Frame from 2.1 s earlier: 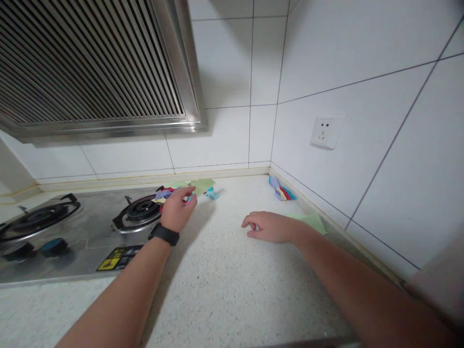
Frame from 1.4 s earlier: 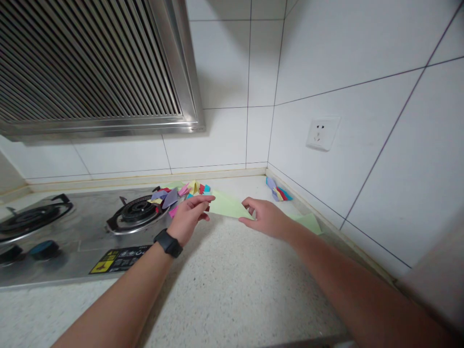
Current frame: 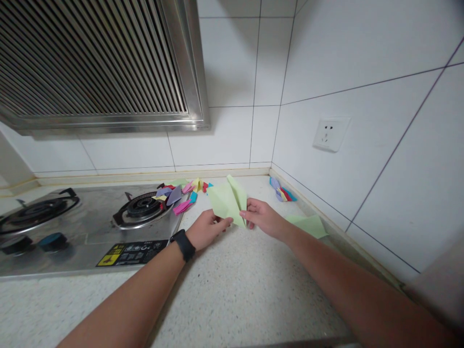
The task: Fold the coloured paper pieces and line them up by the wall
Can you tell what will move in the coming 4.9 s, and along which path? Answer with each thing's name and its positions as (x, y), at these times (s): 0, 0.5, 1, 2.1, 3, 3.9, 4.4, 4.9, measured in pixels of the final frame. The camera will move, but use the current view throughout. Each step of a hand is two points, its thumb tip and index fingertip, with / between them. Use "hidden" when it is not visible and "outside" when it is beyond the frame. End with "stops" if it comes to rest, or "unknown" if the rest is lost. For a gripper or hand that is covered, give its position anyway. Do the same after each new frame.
light green paper airplane: (229, 201) (233, 199) (234, 196) (241, 225) (245, 231) (242, 212) (242, 221) (240, 214)
left hand: (233, 219)/(232, 225) (230, 216)/(228, 223) (228, 213)/(224, 220) (227, 219)/(228, 213) (228, 219)/(231, 215) (220, 213)/(225, 211) stops
right hand: (239, 213)/(242, 214) (241, 215)/(242, 214) (244, 210)/(244, 210) (245, 219)/(245, 211) (245, 220)/(243, 216) (252, 214)/(249, 211) stops

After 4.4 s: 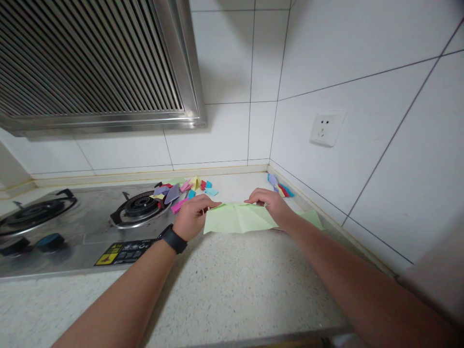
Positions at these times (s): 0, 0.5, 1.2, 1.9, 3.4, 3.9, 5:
light green paper airplane: (239, 217) (236, 210) (238, 226) (247, 232) (235, 202) (245, 202) (281, 217)
left hand: (219, 211)/(223, 208) (218, 212)/(221, 208) (222, 215)/(227, 209) (226, 209)/(230, 205) (214, 197)/(212, 196) (217, 202)/(216, 194) (227, 226)/(230, 224)
right hand: (248, 211)/(246, 208) (246, 212)/(243, 206) (244, 216)/(239, 210) (243, 214)/(239, 208) (248, 203)/(243, 199) (262, 195)/(258, 194) (291, 198)/(284, 200)

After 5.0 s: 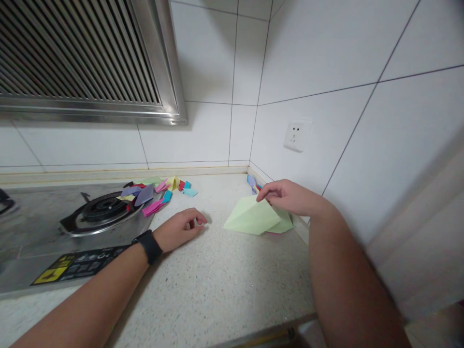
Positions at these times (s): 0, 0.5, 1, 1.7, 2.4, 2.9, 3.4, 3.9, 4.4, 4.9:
light green paper airplane: (253, 217) (269, 219) (269, 222) (267, 227) (275, 219) stops
magenta origami piece: (152, 208) (152, 208) (152, 208) (152, 208) (154, 207) (155, 206) (171, 204) (208, 212) stops
left hand: (203, 227)/(207, 225) (203, 228)/(205, 228) (203, 229)/(205, 230) (202, 228)/(204, 229) (168, 208)/(170, 199) (155, 212)/(153, 202) (174, 210)/(172, 203) (210, 222)/(210, 211) (212, 224)/(209, 209) (210, 223)/(206, 209)
right hand: (265, 199)/(258, 200) (278, 209)/(271, 206) (276, 213)/(266, 208) (269, 220)/(263, 222) (244, 209)/(237, 210) (229, 221)/(224, 224) (228, 224)/(223, 226) (218, 223)/(216, 222) (212, 221)/(211, 210) (215, 216)/(213, 211)

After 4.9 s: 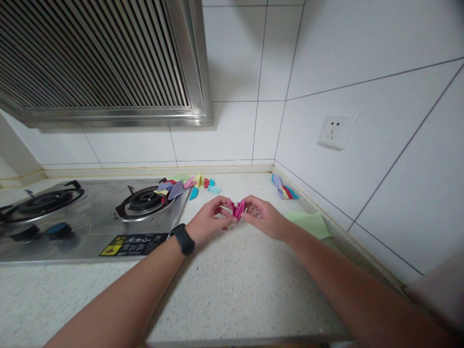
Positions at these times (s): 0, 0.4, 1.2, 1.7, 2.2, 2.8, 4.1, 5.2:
left hand: (238, 221)/(233, 207) (237, 220)/(233, 206) (235, 216)/(234, 214) (236, 214)/(236, 213) (234, 216)/(237, 212) (231, 213)/(232, 209) (226, 219)/(233, 216) (234, 211)/(233, 217)

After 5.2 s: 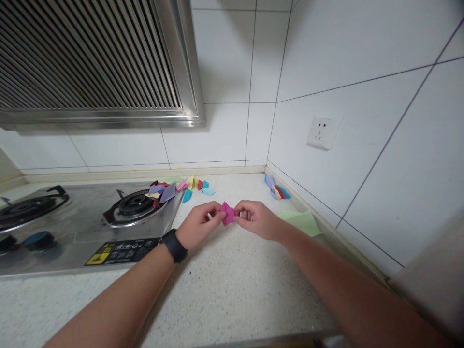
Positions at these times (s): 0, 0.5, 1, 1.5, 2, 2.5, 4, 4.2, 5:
magenta origami piece: (228, 214) (229, 208) (241, 173) (255, 178) (253, 179) (262, 180) stops
left hand: (226, 213)/(226, 218) (228, 212)/(226, 213) (240, 175)/(239, 179) (254, 179)/(251, 180) (255, 187)/(255, 183) (267, 188)/(263, 182) (262, 188)/(263, 182) (254, 188)/(255, 183) (204, 191)/(209, 183)
right hand: (235, 219)/(236, 218) (236, 211)/(237, 211) (255, 189)/(252, 191) (252, 191)/(250, 188) (249, 194)/(247, 190) (247, 195)/(243, 191) (243, 201)/(238, 195) (247, 197)/(243, 194) (239, 208)/(235, 207)

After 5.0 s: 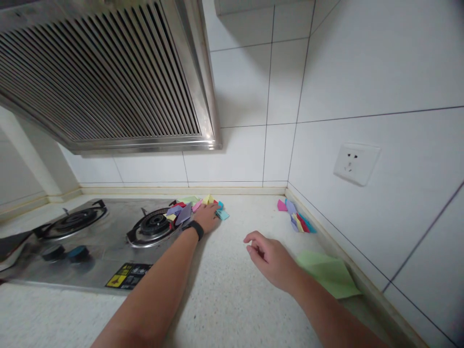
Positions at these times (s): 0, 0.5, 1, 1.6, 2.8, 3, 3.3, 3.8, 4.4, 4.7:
blue origami piece: (220, 205) (220, 205) (216, 213) (221, 209) (245, 247) (246, 248) (246, 248) (245, 249) (245, 250) (247, 246)
left hand: (217, 216)/(222, 207) (220, 216)/(221, 215) (218, 215)/(212, 212) (223, 212)/(221, 208) (241, 250)/(244, 247) (242, 251)/(245, 249) (242, 251)/(245, 248) (243, 252)/(247, 253) (244, 251)/(247, 256) (243, 247)/(247, 247)
right hand: (250, 248)/(245, 245) (249, 251)/(244, 248) (248, 253)/(243, 250) (251, 248)/(246, 245) (252, 253)/(250, 248) (251, 253)/(249, 249) (252, 254)/(249, 250) (251, 252)/(249, 251) (250, 251)/(250, 254) (253, 248)/(255, 252)

